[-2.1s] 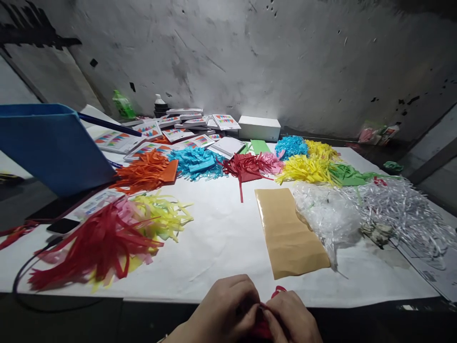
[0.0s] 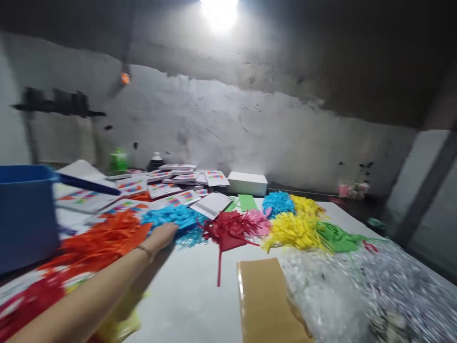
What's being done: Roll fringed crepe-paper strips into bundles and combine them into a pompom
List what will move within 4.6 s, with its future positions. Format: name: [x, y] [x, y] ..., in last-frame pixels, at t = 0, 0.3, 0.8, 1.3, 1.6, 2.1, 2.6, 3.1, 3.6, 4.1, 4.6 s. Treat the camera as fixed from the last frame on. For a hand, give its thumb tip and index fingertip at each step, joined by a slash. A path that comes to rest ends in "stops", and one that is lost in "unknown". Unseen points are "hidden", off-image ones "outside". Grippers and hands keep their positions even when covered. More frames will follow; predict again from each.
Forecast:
stack of blue fringed crepe paper: hidden hidden hidden [146, 323] outside outside outside outside outside outside outside

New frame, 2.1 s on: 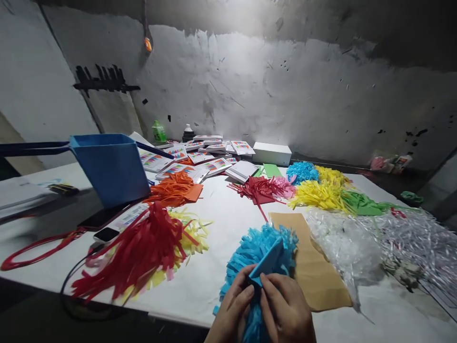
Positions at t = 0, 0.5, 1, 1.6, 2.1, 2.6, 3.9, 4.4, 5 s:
stack of blue fringed crepe paper: [261, 267] [261, 267] [265, 266] [264, 265] [264, 264] [267, 264] [201, 232] [220, 168] [224, 183]
left hand: [251, 287]/[257, 267] [263, 284]/[267, 285] [266, 285]/[271, 292] [266, 291]/[273, 288] [267, 284]/[274, 288] [265, 285]/[274, 274] [185, 184]/[185, 190] [219, 168]/[218, 165] [286, 259]/[293, 262]
right hand: [266, 290]/[259, 278] [271, 289]/[267, 293] [275, 289]/[276, 300] [281, 290]/[273, 289] [276, 290]/[275, 301] [283, 281]/[271, 272] unknown

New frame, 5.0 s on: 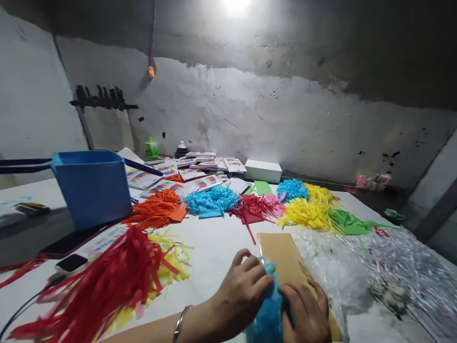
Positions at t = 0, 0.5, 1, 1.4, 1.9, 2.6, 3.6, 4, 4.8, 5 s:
blue fringed crepe-paper strip: [269, 305] outside outside [303, 304] [233, 325] [241, 326] [242, 304] [244, 305] [241, 324] [240, 331]
left hand: [269, 288]/[276, 291] [258, 316]/[255, 289] unknown
right hand: [289, 299]/[276, 291] outside/[280, 318] outside/[286, 316] [338, 320]/[325, 297] outside [260, 339]/outside [251, 312]/[245, 309] [252, 316]/[246, 316] outside [259, 336]/outside

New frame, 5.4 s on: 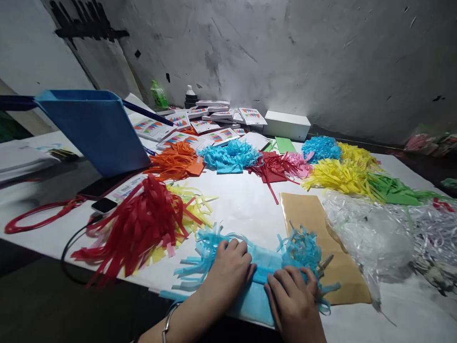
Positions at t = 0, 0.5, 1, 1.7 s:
left hand: [252, 265]/[248, 265] [259, 282]/[253, 285] [248, 274]/[251, 276] [250, 273]/[252, 284]
right hand: [272, 282]/[268, 279] [280, 295]/[267, 290] [280, 271]/[277, 280] [278, 294]/[266, 288]

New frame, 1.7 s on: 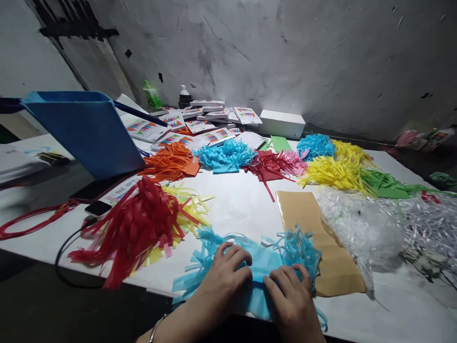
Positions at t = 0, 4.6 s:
blue fringed crepe-paper strip: [258, 274] outside
left hand: [247, 269]/[249, 280] [364, 341]/[337, 329]

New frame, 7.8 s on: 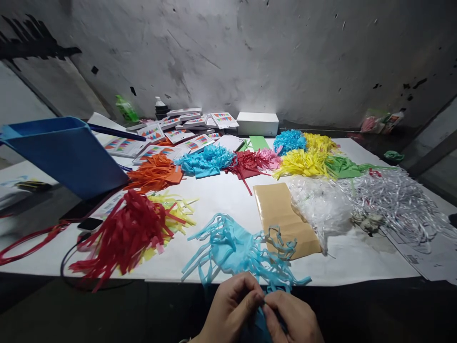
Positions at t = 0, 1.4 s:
left hand: [262, 289]/[257, 305] [256, 299]/[254, 309]

